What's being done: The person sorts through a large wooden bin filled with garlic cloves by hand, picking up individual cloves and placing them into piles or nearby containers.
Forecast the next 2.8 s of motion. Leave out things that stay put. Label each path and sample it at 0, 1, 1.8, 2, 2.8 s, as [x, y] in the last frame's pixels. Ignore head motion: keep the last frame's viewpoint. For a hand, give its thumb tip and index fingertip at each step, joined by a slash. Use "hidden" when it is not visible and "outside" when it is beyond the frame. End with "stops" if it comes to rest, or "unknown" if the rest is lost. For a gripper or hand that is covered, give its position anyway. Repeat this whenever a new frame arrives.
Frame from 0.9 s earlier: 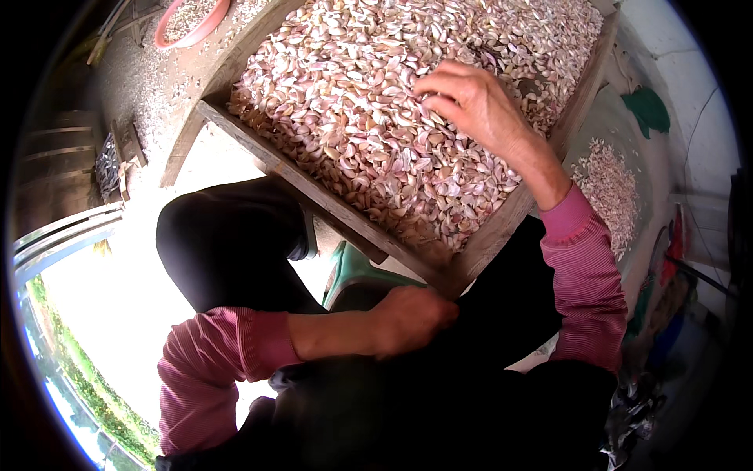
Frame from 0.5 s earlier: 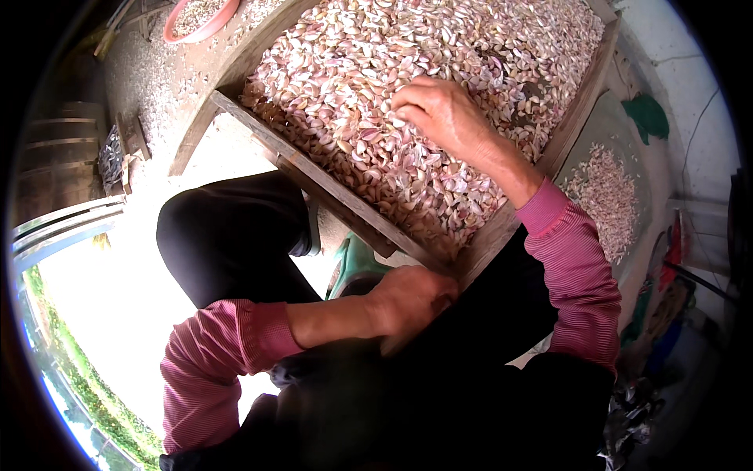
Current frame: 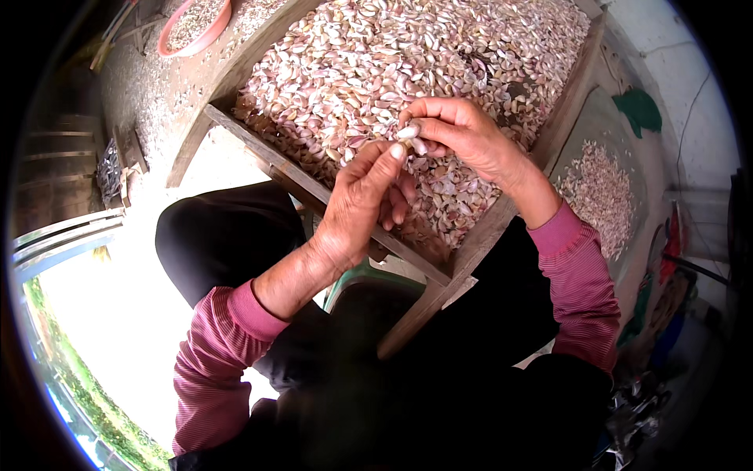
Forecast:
left hand: [404, 153]/[416, 168] [406, 135]/[401, 154] [426, 328]/[441, 328] [436, 334]/[446, 333] [432, 322]/[443, 318]
right hand: [410, 123]/[398, 127] [410, 118]/[410, 121] [454, 157]/[439, 149] [455, 203]/[457, 210] [435, 126]/[431, 126]

